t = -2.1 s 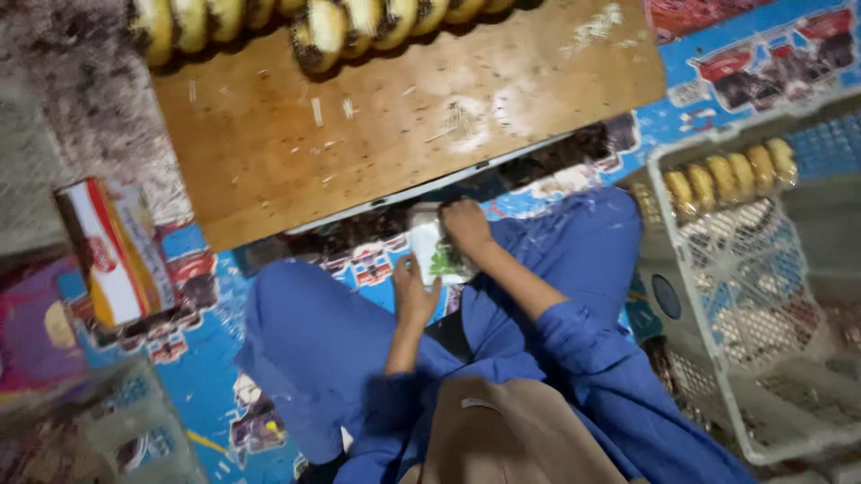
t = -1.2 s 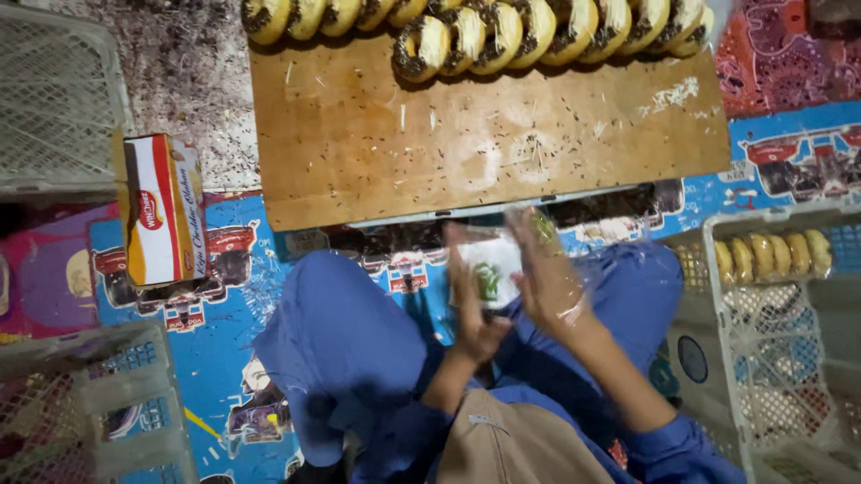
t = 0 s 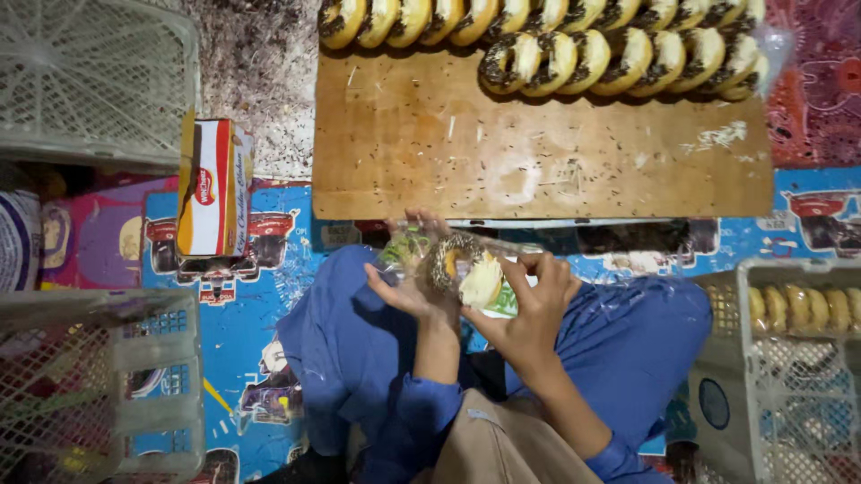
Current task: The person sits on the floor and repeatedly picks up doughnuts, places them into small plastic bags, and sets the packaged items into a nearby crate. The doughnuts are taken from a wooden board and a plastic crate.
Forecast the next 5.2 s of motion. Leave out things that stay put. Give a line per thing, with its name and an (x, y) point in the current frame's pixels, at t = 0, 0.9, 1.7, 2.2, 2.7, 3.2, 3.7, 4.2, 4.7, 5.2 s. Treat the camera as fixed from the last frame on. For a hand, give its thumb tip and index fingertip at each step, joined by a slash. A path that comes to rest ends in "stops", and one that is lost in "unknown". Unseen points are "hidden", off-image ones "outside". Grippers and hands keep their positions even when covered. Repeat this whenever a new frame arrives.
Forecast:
chocolate and cheese doughnut: (467, 273) (519, 385) (481, 353) (462, 307) (441, 346) (424, 323) (393, 304) (449, 262) stops
small clear plastic bag with green logo: (420, 255) (517, 381) (478, 350) (459, 306) (441, 346) (424, 321) (395, 307) (449, 262) stops
small clear plastic bag with green logo: hidden hidden hidden hidden hidden hidden hidden (505, 285) (573, 275) (351, 264)
left hand: (363, 265)/(389, 220) (495, 344)/(501, 322) (459, 341)/(473, 323) (452, 370)/(397, 327) (410, 308)/(411, 315) (377, 285)/(378, 285) (366, 311)/(362, 316) (437, 268)/(426, 249) (588, 339)/(597, 314) (322, 261)/(335, 247)
right hand: (464, 314)/(499, 265) (513, 346)/(514, 336) (574, 273)/(576, 264) (453, 323)/(467, 291) (473, 288)/(452, 301) (451, 263)/(444, 278) (453, 305)/(454, 309) (509, 270)/(514, 269) (559, 297)/(568, 250) (495, 156)/(513, 100)

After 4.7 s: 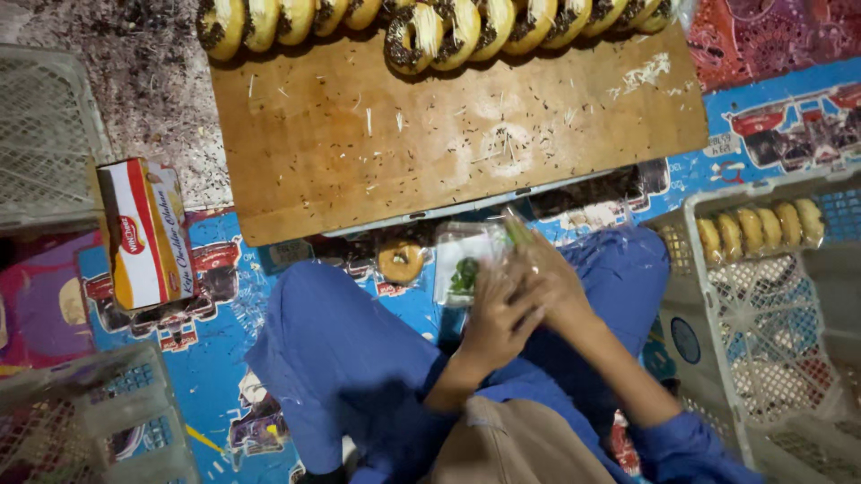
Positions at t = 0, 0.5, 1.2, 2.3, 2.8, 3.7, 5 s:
chocolate and cheese doughnut: (413, 38) (413, 38) (399, 294) (492, 411) (478, 392) (449, 379) (443, 380)
small clear plastic bag with green logo: (517, 250) (293, 290) (329, 268) (488, 402) (478, 388) (450, 377) (443, 378)
left hand: (541, 312)/(544, 286) (260, 294)/(270, 276) (275, 290)/(302, 241) (473, 363)/(473, 350) (458, 364)/(452, 366) (435, 370)/(432, 371) (426, 353)/(430, 347)
right hand: (509, 274)/(507, 224) (412, 144)/(417, 79) (410, 328)/(435, 275) (458, 371)/(452, 340) (477, 368)/(462, 349) (438, 374)/(422, 349) (435, 372)/(418, 350)

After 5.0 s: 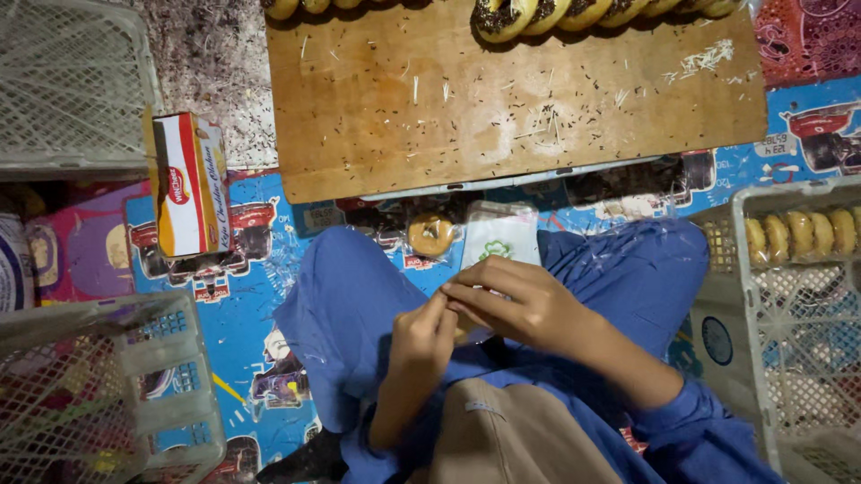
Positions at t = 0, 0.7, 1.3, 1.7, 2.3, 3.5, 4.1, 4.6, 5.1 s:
chocolate and cheese doughnut: (468, 323) (407, 262) (428, 317) (388, 278) (419, 232) (425, 228) stops
chocolate and cheese doughnut: (503, 17) (503, 17) (503, 17) (503, 17) (503, 17) (503, 17) (468, 65) (457, 248) (470, 279)
small clear plastic bag with green logo: (468, 323) (404, 262) (428, 319) (388, 278) (417, 235) (425, 228) stops
small clear plastic bag with green logo: hidden hidden hidden hidden (485, 245) (460, 210) (359, 213) (431, 232) (446, 261)
left hand: (452, 302)/(455, 299) (380, 272)/(375, 241) (394, 273)/(401, 275) (346, 269)/(348, 270) (400, 240)/(392, 248) (436, 216)/(454, 171) (316, 215)/(351, 190) (403, 246)/(421, 201) (407, 275)/(418, 212)
right hand: (464, 311)/(451, 284) (615, 220)/(627, 177) (443, 284)/(439, 299) (427, 241)/(424, 246) (501, 230)/(505, 216) (446, 290)/(436, 221) (467, 105)/(492, 38) (447, 277)/(480, 226) (456, 300)/(495, 250)

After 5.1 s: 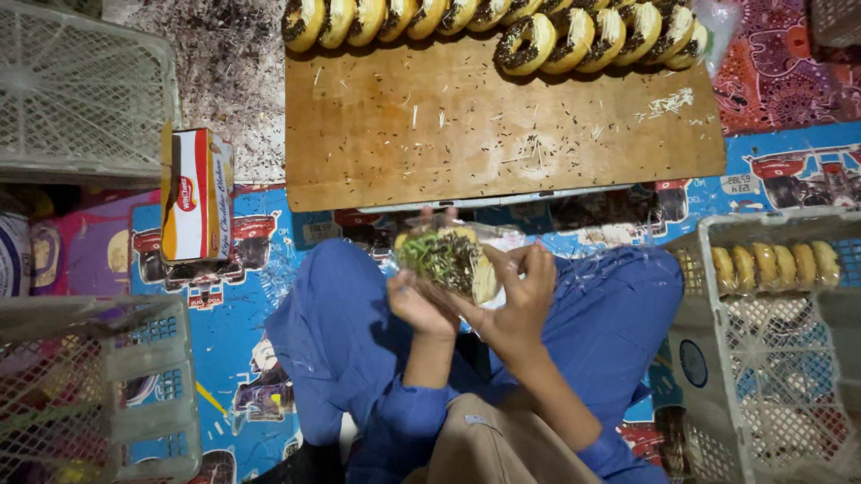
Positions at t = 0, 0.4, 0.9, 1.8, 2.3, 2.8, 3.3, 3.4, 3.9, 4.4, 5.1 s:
chocolate and cheese doughnut: (455, 263) (440, 247) (485, 352) (410, 274) (437, 312) (403, 276) (393, 286) (417, 255) (426, 236) stops
small clear plastic bag with green logo: (436, 255) (437, 246) (483, 346) (408, 274) (435, 315) (403, 277) (392, 288) (416, 257) (426, 239) stops
small clear plastic bag with green logo: hidden hidden hidden hidden hidden hidden hidden (485, 265) (484, 264) (533, 229) (363, 227)
left hand: (400, 268)/(413, 213) (441, 260)/(458, 214) (462, 309)/(467, 292) (385, 278)/(385, 253) (395, 282)/(397, 259) (357, 257)/(360, 260) (369, 285)/(363, 291) (391, 262)/(380, 268) (414, 243)/(403, 231) (569, 292)/(579, 259) (336, 224)/(350, 207)
right hand: (443, 292)/(480, 245) (451, 295)/(476, 240) (470, 308)/(468, 296) (602, 237)/(605, 237) (442, 289)/(443, 277) (439, 243)/(435, 250) (475, 267)/(476, 270) (494, 256)/(502, 247) (494, 253)/(495, 244) (526, 266)/(518, 248) (521, 87)/(534, 2)

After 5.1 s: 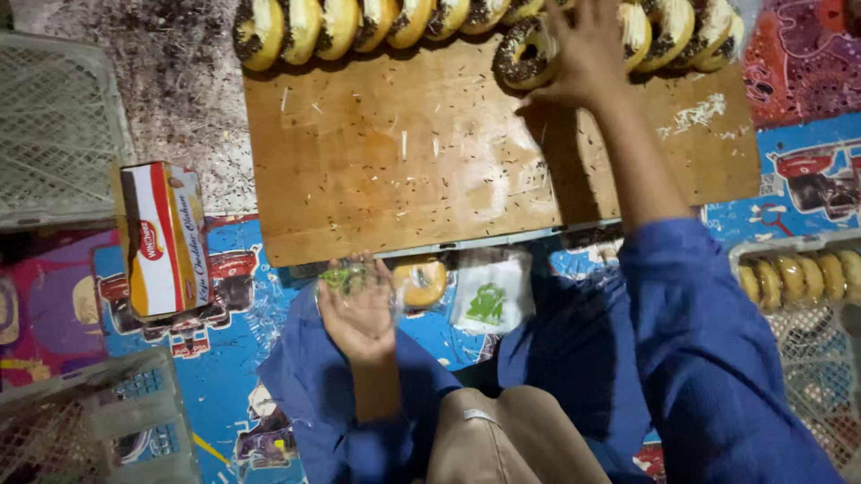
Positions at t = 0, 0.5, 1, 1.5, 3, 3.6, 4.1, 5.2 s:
chocolate and cheese doughnut: (527, 55) (461, 313) (461, 362) (482, 413) outside (459, 446) (463, 394) (361, 366)
small clear plastic bag with green logo: (351, 282) (376, 275) (431, 322) (473, 360) (500, 447) (454, 400) (456, 356) (365, 355)
left hand: (319, 286)/(334, 263) (315, 294)/(350, 239) (434, 337)/(434, 268) (444, 347)/(412, 304) (476, 416)/(475, 406) (431, 397)/(439, 367) (446, 444)/(379, 418) (333, 373)/(334, 383)
right hand: (525, 104)/(539, 2) (467, 339)/(492, 279) (460, 368)/(485, 303) (498, 401)/(492, 394) (484, 428)/(483, 419) (560, 290)/(569, 280) (454, 377)/(471, 345) (399, 350)/(400, 359)

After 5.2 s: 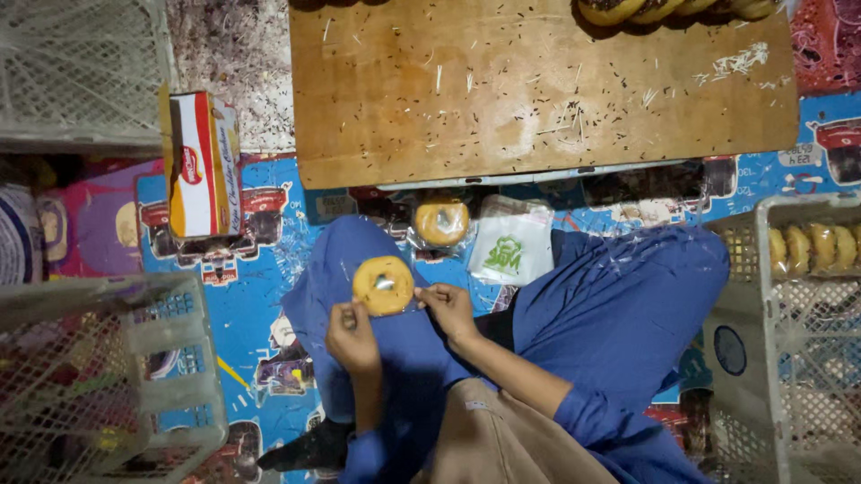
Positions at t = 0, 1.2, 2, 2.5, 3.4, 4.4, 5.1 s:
chocolate and cheese doughnut: hidden (376, 285) (526, 264) hidden hidden hidden hidden
chocolate and cheese doughnut: hidden (377, 310) (524, 290) hidden hidden hidden hidden
chocolate and cheese doughnut: (441, 221) (387, 335) (530, 313) hidden hidden hidden hidden
chocolate and cheese doughnut: (383, 285) (396, 362) (530, 340) hidden hidden hidden hidden
chocolate and cheese doughnut: (608, 9) (608, 9) (608, 9) (608, 9) (608, 9) (608, 9) (532, 190)
small clear plastic bag with green logo: hidden (376, 285) (526, 264) hidden hidden hidden hidden
small clear plastic bag with green logo: hidden (377, 310) (524, 290) hidden hidden hidden hidden
small clear plastic bag with green logo: (441, 221) (387, 335) (530, 313) hidden hidden hidden hidden
small clear plastic bag with green logo: (385, 288) (396, 362) (530, 340) hidden hidden hidden hidden
small clear plastic bag with green logo: (510, 247) (510, 247) (510, 247) (510, 247) (505, 249) (475, 210) (408, 202)
left hand: (354, 298)/(355, 308) (402, 385)/(314, 293) (492, 402)/(472, 278) (544, 312)/(538, 253) (498, 276)/(474, 247) (440, 184)/(456, 176) (369, 203)/(405, 161)
right hand: (417, 286)/(418, 295) (409, 364)/(404, 263) (516, 352)/(522, 272) (769, 335)/(830, 307) (517, 233)/(520, 225) (512, 289)/(488, 231) (530, 223)/(555, 158)

